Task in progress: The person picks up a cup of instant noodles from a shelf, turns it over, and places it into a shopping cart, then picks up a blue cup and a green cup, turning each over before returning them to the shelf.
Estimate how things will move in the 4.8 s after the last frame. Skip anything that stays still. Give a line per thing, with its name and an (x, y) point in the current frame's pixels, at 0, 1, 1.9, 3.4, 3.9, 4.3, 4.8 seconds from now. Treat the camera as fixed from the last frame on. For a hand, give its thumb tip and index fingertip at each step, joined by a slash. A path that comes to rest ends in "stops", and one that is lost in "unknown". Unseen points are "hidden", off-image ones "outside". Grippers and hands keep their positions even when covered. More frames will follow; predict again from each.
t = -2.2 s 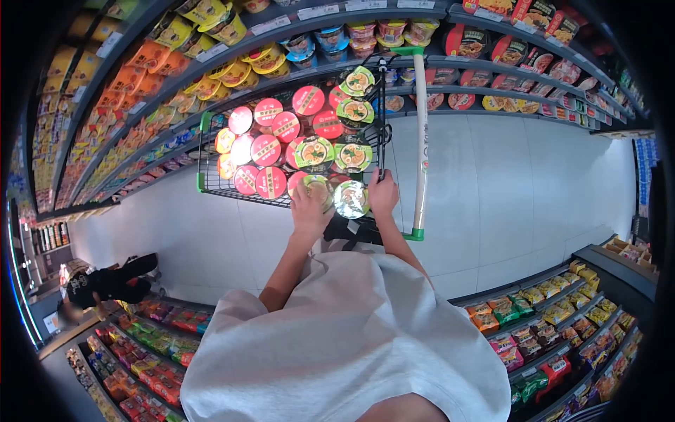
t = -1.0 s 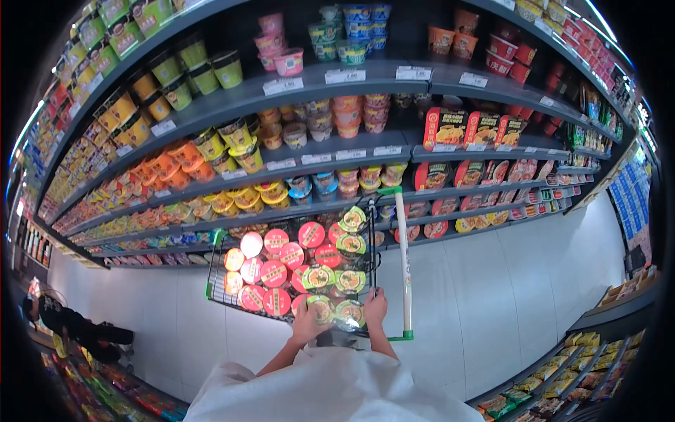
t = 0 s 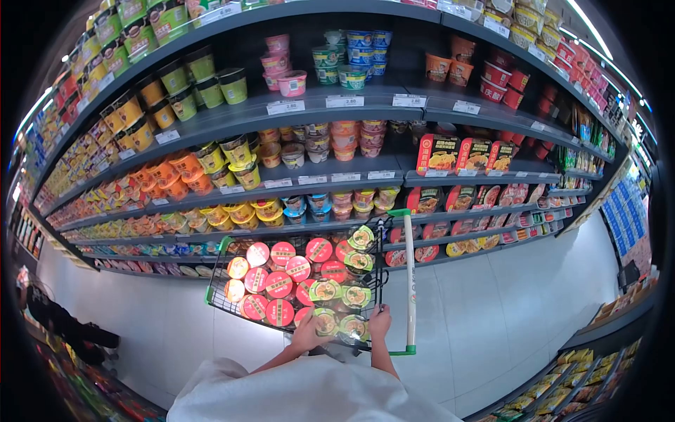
green instant noodle cup with black band: (324, 290) (324, 290) (324, 290) (338, 285) (304, 270) (277, 277) (277, 278)
left hand: (333, 339)/(318, 327) (228, 301)/(196, 272) (306, 255)/(309, 229) (346, 306)/(338, 283) (297, 267)/(290, 260) (259, 271)/(270, 266) (259, 272)/(269, 261)
right hand: (377, 305)/(381, 307) (388, 304)/(388, 307) (389, 301)/(388, 306) (391, 303)/(389, 309) (390, 304)/(393, 310) (341, 276)/(346, 273) (307, 278)/(303, 280)

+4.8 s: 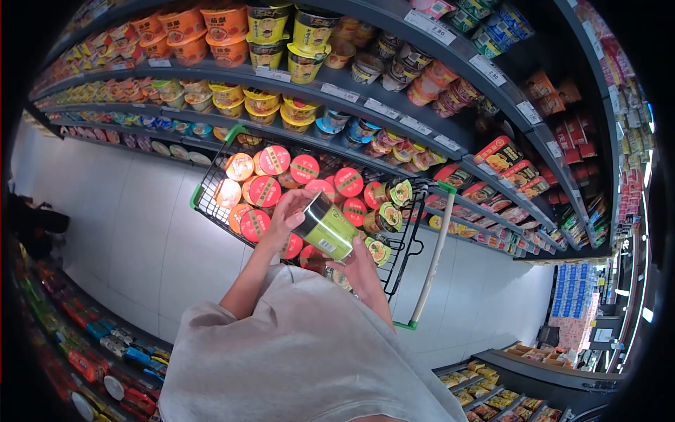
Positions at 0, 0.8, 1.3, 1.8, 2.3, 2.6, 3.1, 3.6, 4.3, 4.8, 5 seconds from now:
green instant noodle cup with black band: (325, 228) (328, 233) (320, 243) (332, 247) (342, 264) (362, 281) (388, 309) (392, 316) (387, 309) (364, 301) (366, 295)
left hand: (304, 214)/(312, 196) (310, 222)/(322, 195) (307, 234)/(318, 203) (305, 224)/(314, 209) (315, 237)/(325, 236) (345, 254)/(351, 253) (386, 303)/(381, 285) (392, 308)/(387, 292) (387, 304)/(384, 285) (361, 294)/(358, 272) (360, 285)/(359, 268)
right hand: (358, 236)/(343, 230) (344, 257)/(344, 238) (332, 272)/(337, 249) (336, 277)/(354, 249) (344, 291)/(362, 269) (365, 305)/(380, 288) (388, 335)/(400, 319) (395, 339)/(403, 322) (393, 335)/(400, 315) (376, 337)/(382, 318) (377, 332)/(382, 313)

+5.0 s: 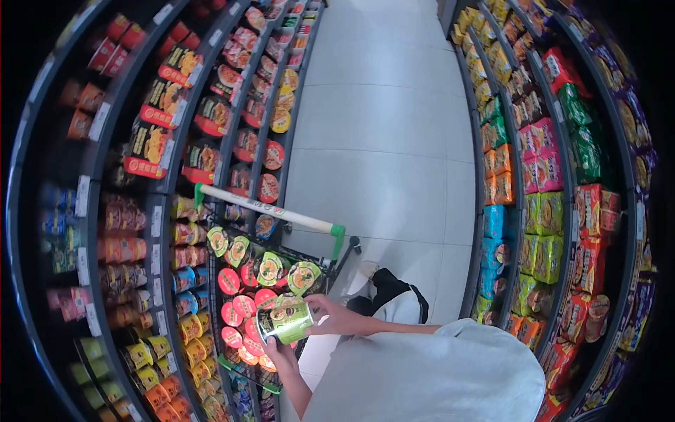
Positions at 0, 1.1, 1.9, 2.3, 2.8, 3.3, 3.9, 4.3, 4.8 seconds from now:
green instant noodle cup with black band: (285, 322) (256, 364) (224, 394) (160, 409) (110, 392) (118, 396) stops
left hand: (268, 339)/(265, 323) (240, 399)/(234, 390) outside/(217, 416) outside (117, 414)/(117, 421) (127, 416)/outside (123, 411)/outside (125, 415)/outside (264, 386)/(254, 388)
right hand: (308, 332)/(305, 301) (260, 395)/(239, 374) outside/(211, 418) (265, 386)/(254, 379) unknown

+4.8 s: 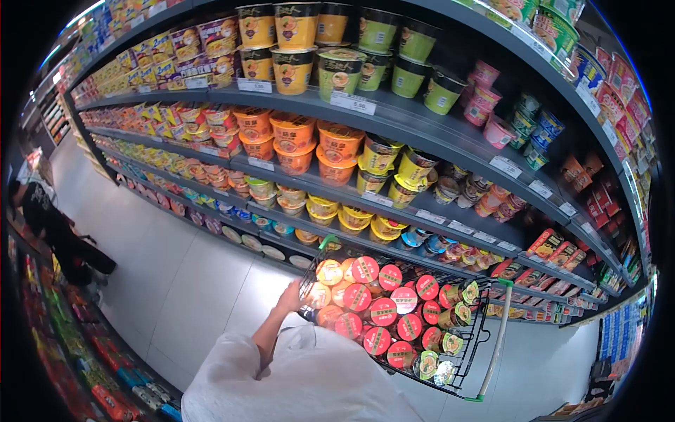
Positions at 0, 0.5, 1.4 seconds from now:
left hand: (310, 301)/(301, 281) (280, 350)/(272, 341) (375, 368)/(370, 347)

